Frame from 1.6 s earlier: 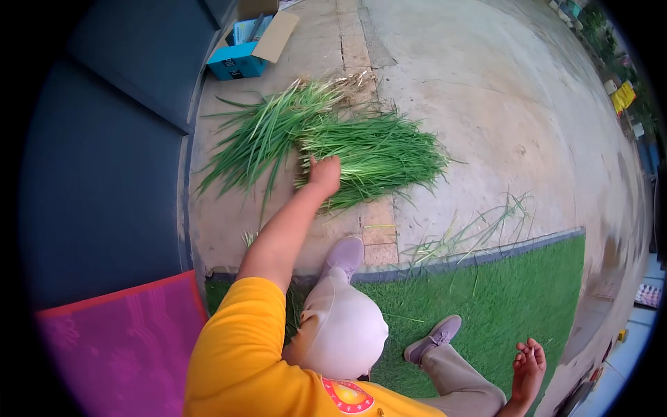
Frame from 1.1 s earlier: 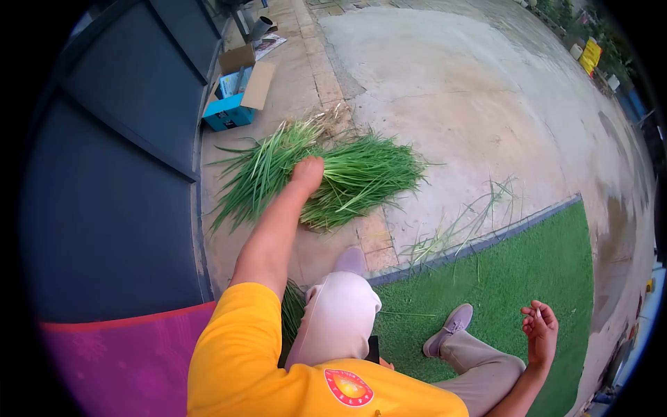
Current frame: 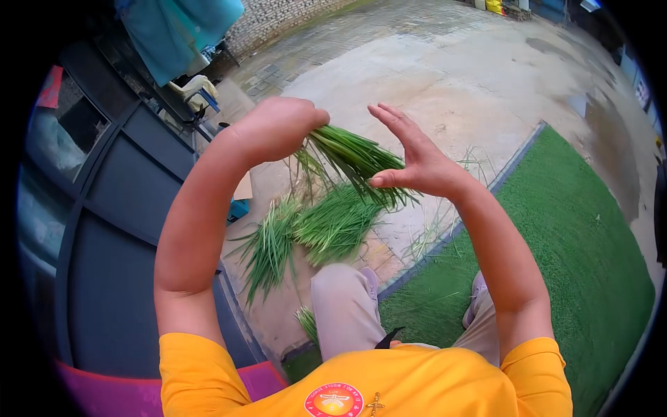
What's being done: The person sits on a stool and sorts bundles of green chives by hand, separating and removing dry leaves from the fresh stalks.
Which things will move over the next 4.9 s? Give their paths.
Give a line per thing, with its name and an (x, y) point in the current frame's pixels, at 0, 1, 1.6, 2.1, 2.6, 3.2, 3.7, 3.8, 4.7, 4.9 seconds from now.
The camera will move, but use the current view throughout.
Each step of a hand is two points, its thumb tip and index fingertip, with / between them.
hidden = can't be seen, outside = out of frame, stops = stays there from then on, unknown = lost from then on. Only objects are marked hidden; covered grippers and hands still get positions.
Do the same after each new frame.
bunch of green chives: (352, 154) (476, 215) (456, 226) (455, 230) (468, 224) (485, 228) (481, 231) stops
left hand: (293, 126)/(310, 121) (447, 173)/(440, 155) (425, 171)/(423, 173) (392, 161)/(388, 161) (429, 169)/(431, 163) (446, 191)/(460, 196) (437, 181)/(442, 187) (429, 171)/(434, 178) (461, 188)/(458, 167) (460, 194)/(462, 189)
right hand: (374, 182)/(378, 110) (484, 189)/(452, 206) (450, 226)/(441, 223) (449, 239)/(443, 234) (464, 239)/(458, 233) (483, 241)/(473, 236) (487, 242)/(471, 242) (483, 245)/(469, 245) (477, 249)/(474, 243) (474, 253)/(470, 248)

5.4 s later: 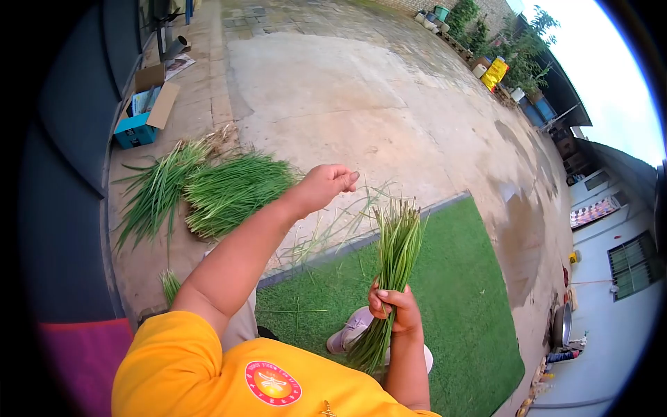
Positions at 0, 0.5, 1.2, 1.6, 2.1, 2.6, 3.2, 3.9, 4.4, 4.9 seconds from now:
bunch of green chives: (391, 281) (391, 283) (385, 267) (360, 256) (365, 262) (350, 230) (326, 215) (331, 219) (316, 193) (352, 228)
single chive stalk: hidden hidden hidden hidden hidden (394, 233) (372, 216) (406, 238) (404, 250) (397, 260)
left hand: (354, 177)/(355, 185) (343, 164)/(340, 173) (371, 217)/(361, 220) (379, 252)/(383, 253) (371, 268)/(376, 267) (361, 229)/(362, 226) (341, 216)/(340, 210) (347, 221)/(346, 220) (336, 188)/(335, 187) (372, 233)/(376, 226)
right hand: (382, 292)/(376, 285) (382, 296)/(377, 287) (371, 264)/(378, 261) (348, 259)/(359, 249) (425, 235)/(418, 231) (428, 235)/(423, 238) (418, 232)/(421, 230) (458, 248)/(450, 242) (465, 258)/(457, 252) (441, 247)/(429, 242)

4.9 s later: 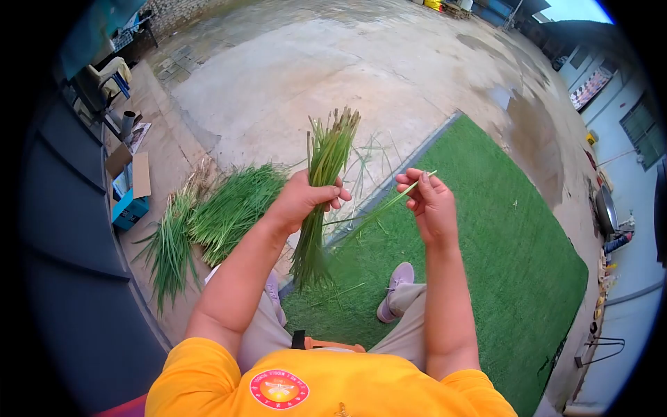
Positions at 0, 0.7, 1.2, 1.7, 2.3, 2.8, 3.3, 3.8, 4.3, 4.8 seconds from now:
bunch of green chives: (319, 196) (342, 211) (334, 207) (338, 213) (330, 209) (341, 217) (324, 204) (315, 207) (350, 222) (337, 206)
single chive stalk: (384, 207) (374, 218) (381, 213) (373, 220) (375, 222) (365, 229) (351, 238) (375, 247) (395, 256) (388, 241)
left hand: (339, 191)/(343, 183) (364, 218)/(364, 209) (357, 211)/(355, 206) (358, 218)/(360, 211) (351, 212)/(351, 208) (365, 224)/(361, 217) (341, 210)/(341, 201) (328, 207)/(338, 197) (364, 225)/(370, 216) (351, 200)/(352, 196)
right hand: (423, 174)/(409, 174) (405, 177)/(395, 180) (409, 175)/(400, 182) (406, 174)/(402, 186) (406, 173)/(406, 187) (391, 177)/(394, 191) (359, 209)/(357, 197) (403, 173)/(396, 163) (379, 182)/(380, 186) (399, 177)/(399, 186)

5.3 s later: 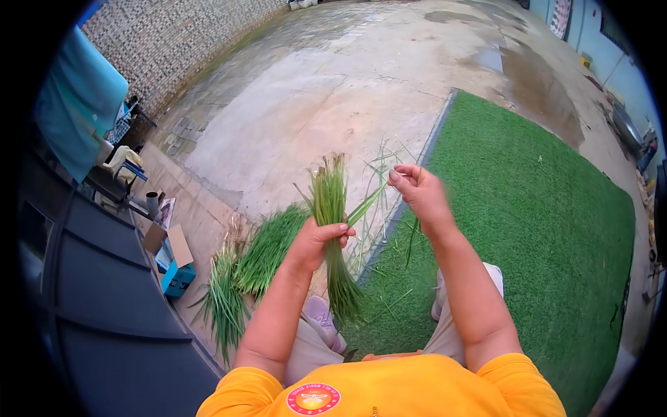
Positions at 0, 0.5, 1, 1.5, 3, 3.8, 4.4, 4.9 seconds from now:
bunch of green chives: (333, 232) (317, 225) (327, 230) (324, 229) (351, 239) (344, 240) (338, 239) (349, 241)
single chive stalk: (413, 236) (412, 240) (406, 245) (404, 252) (398, 251) (399, 258) stops
single chive stalk: (364, 207) (370, 231) (371, 235) (378, 241) (378, 220) (367, 237) stops
left hand: (346, 226)/(345, 219) (329, 216)/(334, 214) (341, 219)/(342, 212) (340, 223)/(338, 216) (369, 232)/(370, 225) (356, 225)/(359, 226) (347, 222)/(352, 224) (365, 235)/(364, 223)
right hand: (398, 167)/(399, 165) (392, 183)/(400, 193) (380, 192)/(391, 202) (364, 228)/(364, 219) (388, 192)/(391, 193) (368, 218)/(372, 220) (369, 218)/(371, 219) (374, 222)/(373, 216)

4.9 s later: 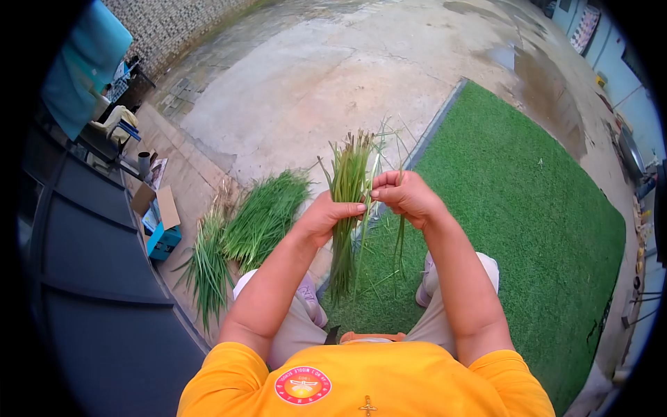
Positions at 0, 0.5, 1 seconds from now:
bunch of green chives: (345, 212) (340, 211) (330, 214)
single chive stalk: (367, 211) (362, 197) (355, 197)
left hand: (364, 207)/(363, 195) (357, 208)/(359, 196) (346, 203)/(347, 205)
right hand: (374, 194)/(373, 189) (371, 198)/(371, 191) (394, 191)/(391, 188)

